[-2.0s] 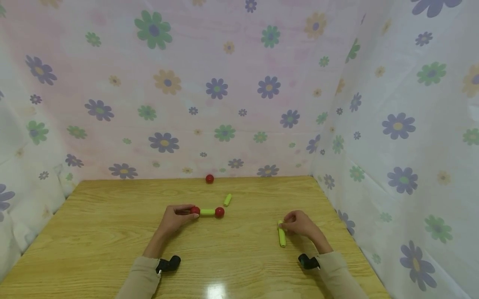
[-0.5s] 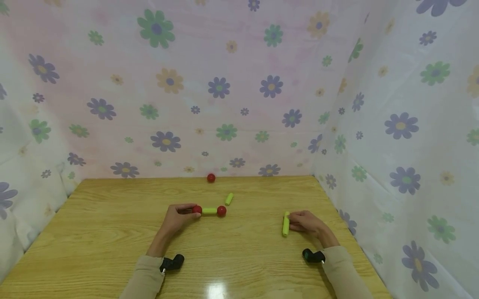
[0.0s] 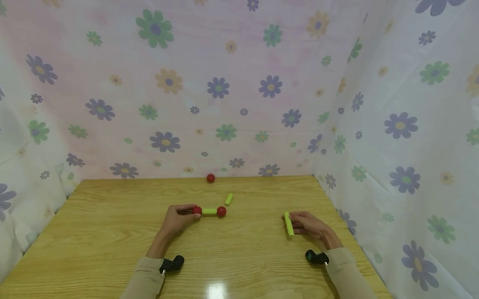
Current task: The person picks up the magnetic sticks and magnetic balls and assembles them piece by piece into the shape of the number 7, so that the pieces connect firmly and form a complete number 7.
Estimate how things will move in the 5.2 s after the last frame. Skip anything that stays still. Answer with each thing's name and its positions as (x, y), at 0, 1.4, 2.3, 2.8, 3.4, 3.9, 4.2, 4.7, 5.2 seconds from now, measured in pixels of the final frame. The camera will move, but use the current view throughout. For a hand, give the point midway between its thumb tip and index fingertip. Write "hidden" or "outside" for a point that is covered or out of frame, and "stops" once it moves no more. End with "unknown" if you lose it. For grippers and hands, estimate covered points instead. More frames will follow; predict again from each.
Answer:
long yellow-green magnetic stick: (289, 224) (280, 227) (250, 235) (238, 235) (228, 232) (225, 229) (224, 228) stops
right hand: (291, 218) (282, 219) (251, 227) (241, 228) (232, 225) (228, 223) (227, 223) stops

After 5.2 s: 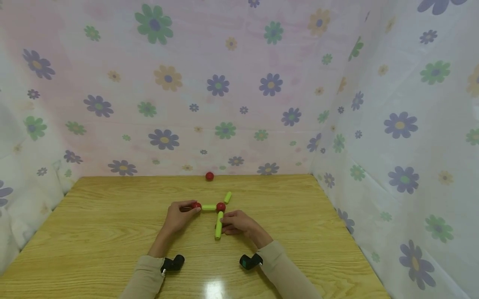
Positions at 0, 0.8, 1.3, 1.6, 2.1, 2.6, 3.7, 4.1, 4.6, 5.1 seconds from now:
right hand: (222, 221) (222, 220) (222, 220) (222, 220) (225, 219) (228, 218) (231, 216) (235, 210) (236, 205) (237, 203)

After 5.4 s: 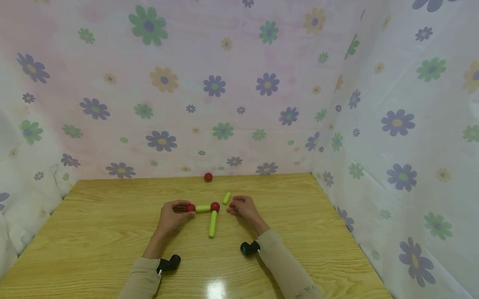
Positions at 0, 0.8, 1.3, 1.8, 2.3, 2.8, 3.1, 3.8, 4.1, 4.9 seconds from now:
short yellow-green magnetic stick: (227, 199) (227, 199) (228, 201) (230, 205) (232, 208) (236, 211) (236, 211) (235, 222) (235, 222) (233, 217)
right hand: (236, 200) (232, 197) (233, 198) (235, 202) (237, 205) (241, 211) (240, 212) (239, 220) (239, 221) (237, 215)

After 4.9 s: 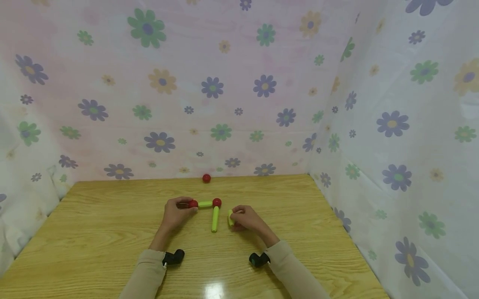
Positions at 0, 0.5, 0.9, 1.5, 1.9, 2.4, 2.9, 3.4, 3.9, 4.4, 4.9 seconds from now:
short yellow-green stick with a red ball on each end: (205, 203) (205, 204) (207, 203) (207, 202) (208, 203) (207, 202) (207, 202) (211, 202) (213, 201) (216, 199) (217, 198)
long yellow-green magnetic stick: (216, 218) (216, 219) (216, 217) (218, 216) (217, 217) (218, 217) (217, 217) (220, 216) (222, 215) (225, 212) (226, 211)
short yellow-green magnetic stick: (231, 218) (229, 217) (226, 220) (219, 231) (218, 237) (218, 237) (217, 237) (218, 236) (220, 233) (223, 231) (224, 229)
left hand: (199, 205) (200, 205) (200, 204) (201, 204) (201, 203) (201, 204) (201, 204) (204, 203) (205, 201) (202, 197) (198, 190)
right hand: (235, 216) (233, 216) (230, 218) (223, 230) (221, 236) (220, 237) (220, 236) (221, 237) (222, 232) (226, 230) (227, 228)

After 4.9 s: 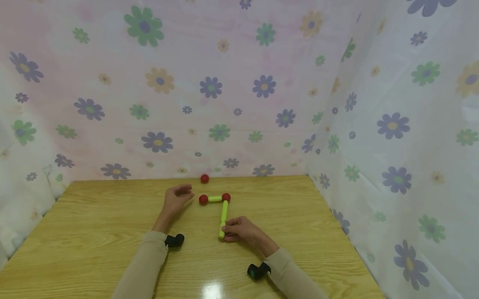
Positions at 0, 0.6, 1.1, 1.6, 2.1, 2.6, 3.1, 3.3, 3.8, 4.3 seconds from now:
red magnetic ball: (204, 179) (204, 179) (204, 179) (205, 179) (205, 180) (199, 178) (200, 182) (199, 183) (194, 187) (188, 190)
left hand: (196, 190) (199, 182) (205, 178) (210, 180) (209, 181) (205, 178) (206, 182) (205, 183) (199, 185) (194, 189)

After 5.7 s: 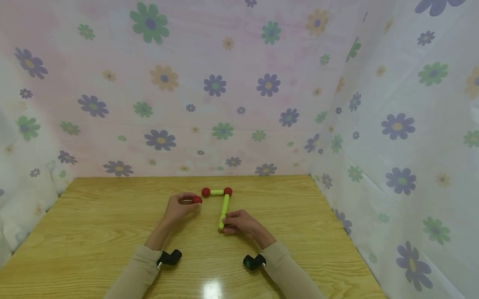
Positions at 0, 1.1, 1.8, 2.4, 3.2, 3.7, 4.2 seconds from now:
red magnetic ball: (197, 200) (211, 219) (215, 227) stops
left hand: (202, 201) (217, 219) (221, 229) stops

